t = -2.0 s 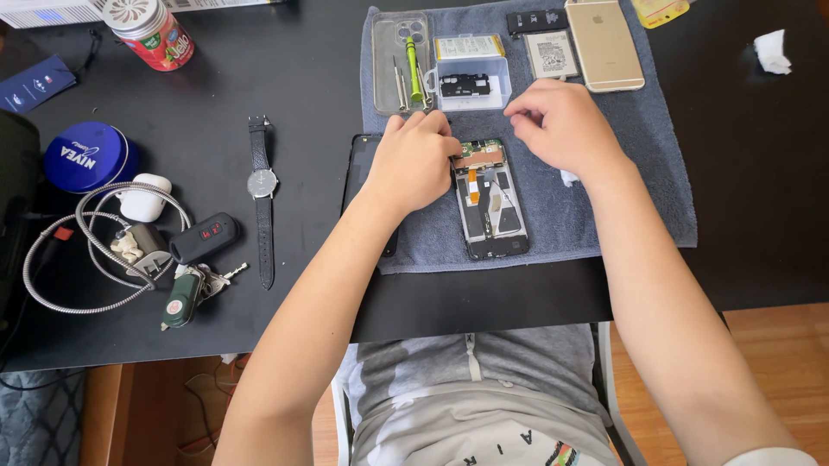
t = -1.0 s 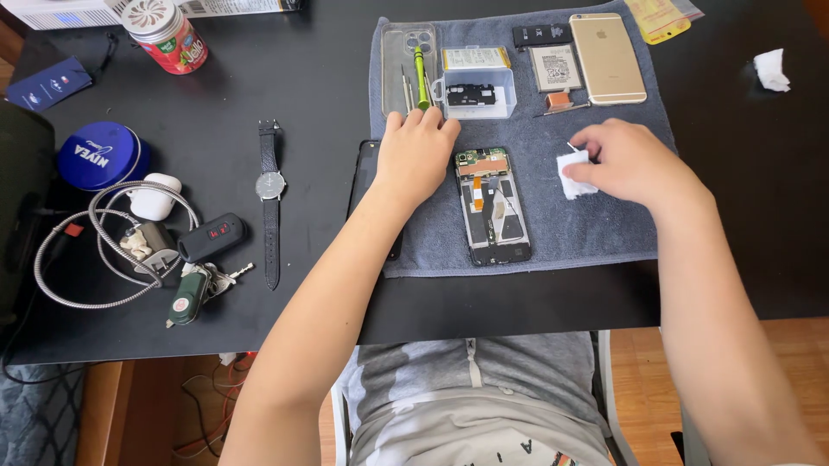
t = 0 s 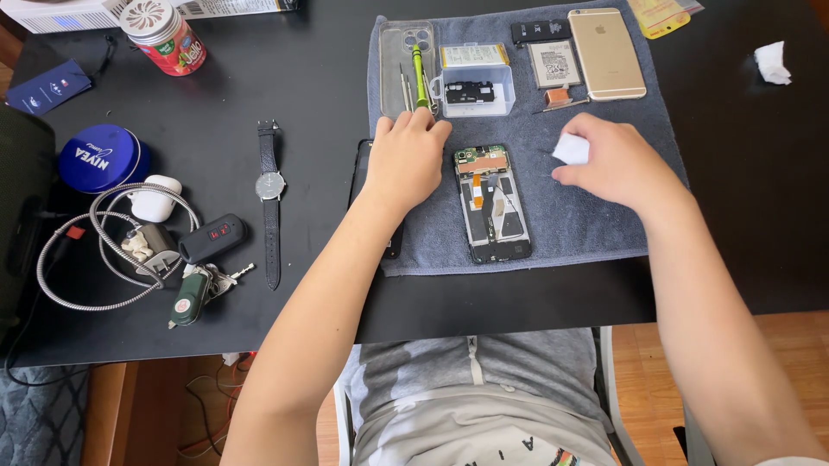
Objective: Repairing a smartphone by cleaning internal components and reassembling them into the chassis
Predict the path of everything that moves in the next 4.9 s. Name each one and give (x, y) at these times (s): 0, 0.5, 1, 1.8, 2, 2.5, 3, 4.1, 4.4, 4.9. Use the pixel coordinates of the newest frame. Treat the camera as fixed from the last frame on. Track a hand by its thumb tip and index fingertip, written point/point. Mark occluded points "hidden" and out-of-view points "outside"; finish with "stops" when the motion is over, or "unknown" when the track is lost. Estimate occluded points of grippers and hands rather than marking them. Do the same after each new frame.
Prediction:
folded white cleaning wipe: (571, 149) (572, 154) (582, 175) stops
left hand: (416, 150)/(433, 145) (472, 173)/(476, 177) (464, 180)/(464, 186) (460, 178)/(458, 183) (460, 177)/(459, 182) (460, 179)/(459, 183) (460, 182)/(464, 187) (457, 180)/(463, 186) (457, 183)/(460, 188) (433, 148)/(436, 137)
right hand: (557, 177)/(564, 150) (550, 162)/(556, 125) (511, 194)/(500, 175) (507, 187)/(497, 181) (509, 184)/(498, 179) (509, 184)/(493, 176) (507, 184)/(494, 180) (503, 183)/(484, 181) (499, 194)/(480, 186) (567, 169)/(557, 151)

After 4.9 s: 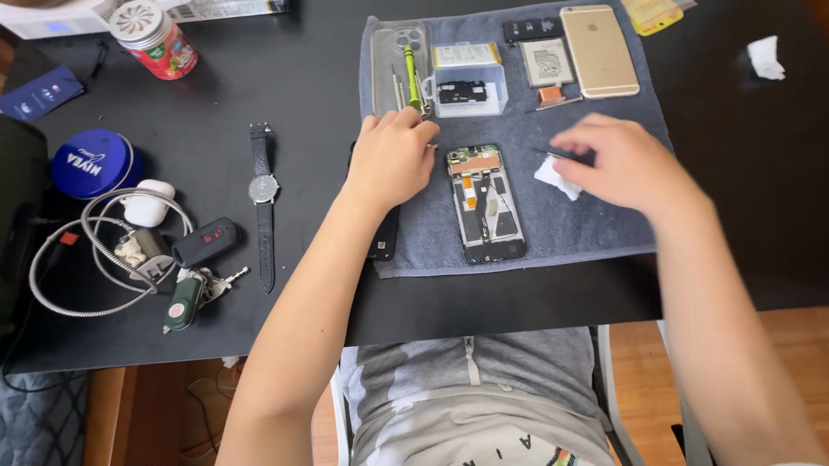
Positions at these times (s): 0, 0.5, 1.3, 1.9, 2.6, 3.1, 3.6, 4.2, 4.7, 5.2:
folded white cleaning wipe: (558, 177) (562, 179) (521, 178) (532, 169) (536, 161) (529, 172) (529, 168) (529, 167) (524, 165) (531, 157)
left hand: (428, 147)/(431, 137) (429, 142)/(422, 149) (506, 177)/(506, 173) (507, 177)/(510, 173) (511, 175)/(509, 175) (502, 168)/(502, 171) (502, 167)/(505, 167) stops
right hand: (562, 167)/(552, 149) (559, 179)/(558, 179) (522, 180)/(510, 131) (517, 177)/(518, 149) (526, 162)/(519, 157) (517, 181)/(511, 177) (517, 177)/(512, 170) (520, 178)/(516, 171) (516, 175)/(513, 164) (520, 165)/(514, 165)

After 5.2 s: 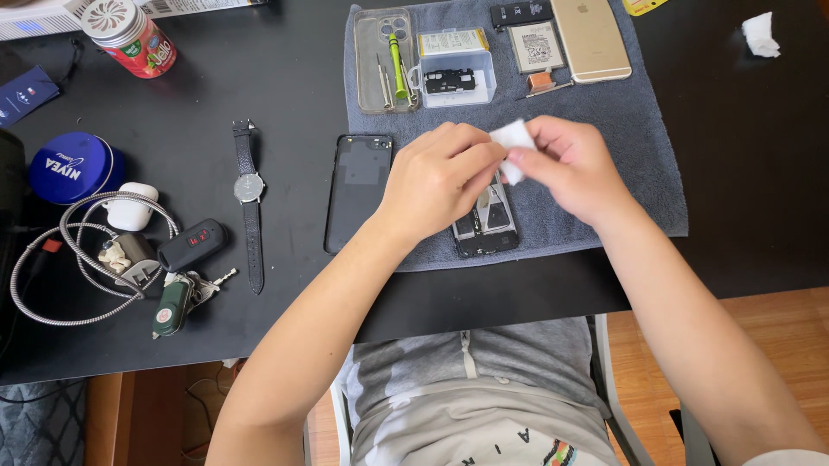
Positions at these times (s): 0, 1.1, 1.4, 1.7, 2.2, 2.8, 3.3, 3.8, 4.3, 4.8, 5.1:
folded white cleaning wipe: (513, 146) (517, 161) (513, 158) (513, 159) (513, 157) (514, 159) (512, 158) (513, 159) (534, 138) (550, 118) (538, 141)
tiny black camera module: (504, 155) hidden hidden (502, 163) hidden hidden hidden hidden (461, 139) hidden hidden
left hand: (495, 156)/(499, 158) (501, 160)/(500, 159) (501, 159)/(500, 158) (501, 162)/(497, 158) (497, 160)/(494, 161) (499, 161)/(495, 161) (499, 160)/(494, 161) (499, 162)/(495, 161) (461, 142)/(459, 138) (453, 141)/(447, 150) (460, 144)/(451, 154)
right hand: (510, 154)/(505, 155) (512, 163)/(506, 168) (512, 162)/(504, 164) (510, 166)/(503, 164) (507, 164)/(504, 163) (502, 163)/(499, 166) (504, 163)/(500, 163) (502, 164)/(499, 167) (535, 134)/(532, 142) (535, 138)/(544, 120) (543, 140)/(547, 125)

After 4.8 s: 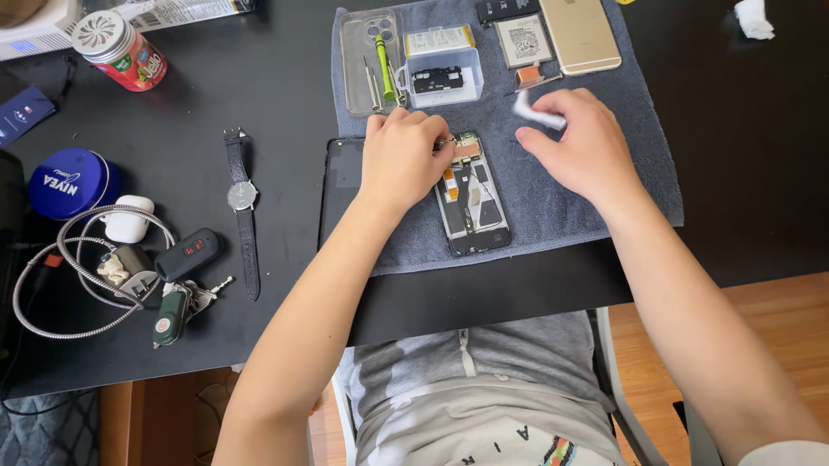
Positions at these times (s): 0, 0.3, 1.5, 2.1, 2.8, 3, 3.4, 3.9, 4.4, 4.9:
folded white cleaning wipe: (538, 113) (527, 136) stops
left hand: (442, 140)/(436, 148) (450, 142)/(441, 152) (441, 136)/(447, 145) (426, 150)/(445, 141) (429, 152)/(445, 140) (441, 149)/(449, 148) (433, 150)/(449, 155) (437, 148)/(449, 153) (440, 152)/(452, 157) (442, 157)/(449, 144)
right hand: (523, 133)/(532, 114) (531, 135)/(535, 120) (533, 129)/(537, 109) (534, 129)/(538, 110) (532, 131)/(534, 112) (532, 131)/(534, 112) (531, 131)/(533, 113) (529, 132)/(532, 113) (531, 133)/(533, 114) (519, 153)/(521, 128)

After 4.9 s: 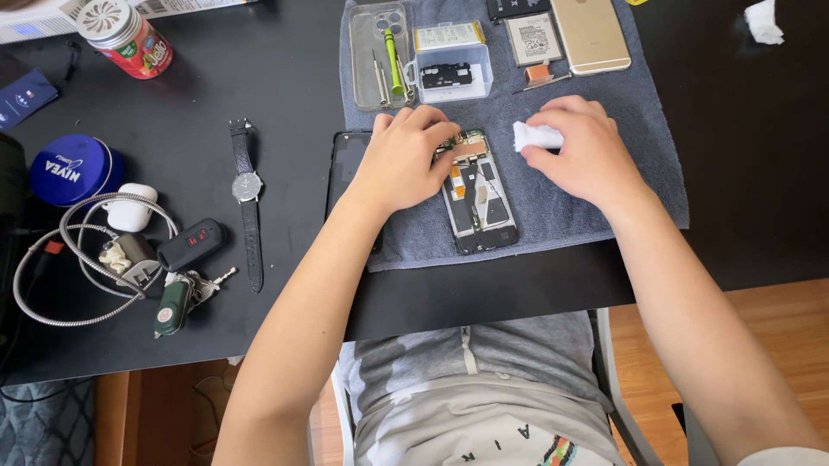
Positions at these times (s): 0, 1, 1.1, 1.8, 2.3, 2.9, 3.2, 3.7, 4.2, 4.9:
folded white cleaning wipe: (536, 136) (541, 99) (559, 85) (595, 113) stops
black plastic motherboard cover: (446, 75) (446, 75) (446, 75) (446, 75) (459, 77) (457, 72) (456, 25) (476, 117) (471, 132) (461, 137)
left hand: (449, 155)/(457, 141) (455, 158)/(455, 129) (459, 153)/(457, 129) (462, 153)/(477, 155) (434, 67)/(447, 72) (442, 77)/(445, 73) (434, 21)/(432, 23) (460, 118)/(472, 113) (452, 141)/(455, 146) (444, 161)/(438, 137)
right hand: (526, 153)/(529, 128) (554, 110)/(551, 109) (572, 94)/(567, 91) (677, 42)/(684, 27) (699, 47)/(698, 31) (695, 45)/(694, 33) (647, 66)/(642, 58) (495, 135)/(488, 101) (474, 143)/(476, 131) (480, 159)/(476, 114)

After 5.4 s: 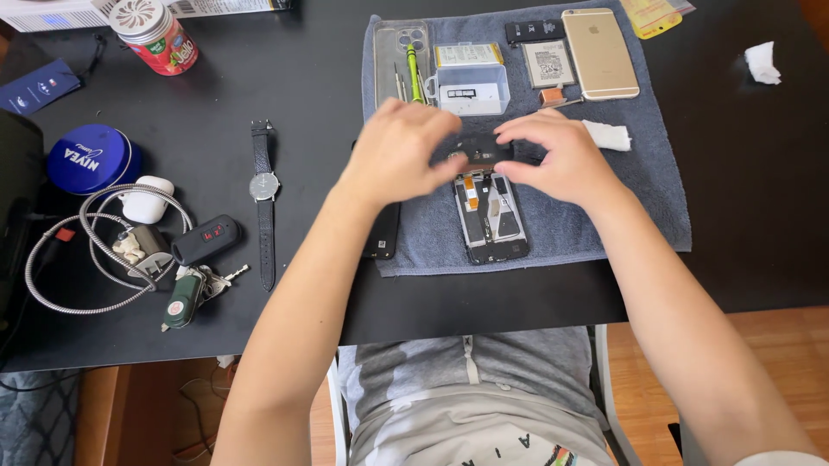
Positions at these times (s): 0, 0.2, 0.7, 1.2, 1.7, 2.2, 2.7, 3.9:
left hand: (458, 156)/(456, 134) (416, 125)/(430, 127) (421, 146)/(434, 161) (444, 162)/(446, 170) (461, 182)/(462, 172) (464, 181)/(465, 173) (461, 179)/(463, 172) (468, 172)/(462, 166)
right hand: (502, 167)/(499, 144) (501, 171)/(495, 147) (493, 176)/(482, 154) (493, 176)/(484, 158) (491, 174)/(483, 163) (494, 172)/(484, 163) (499, 169)/(493, 150) (580, 108)/(575, 90)

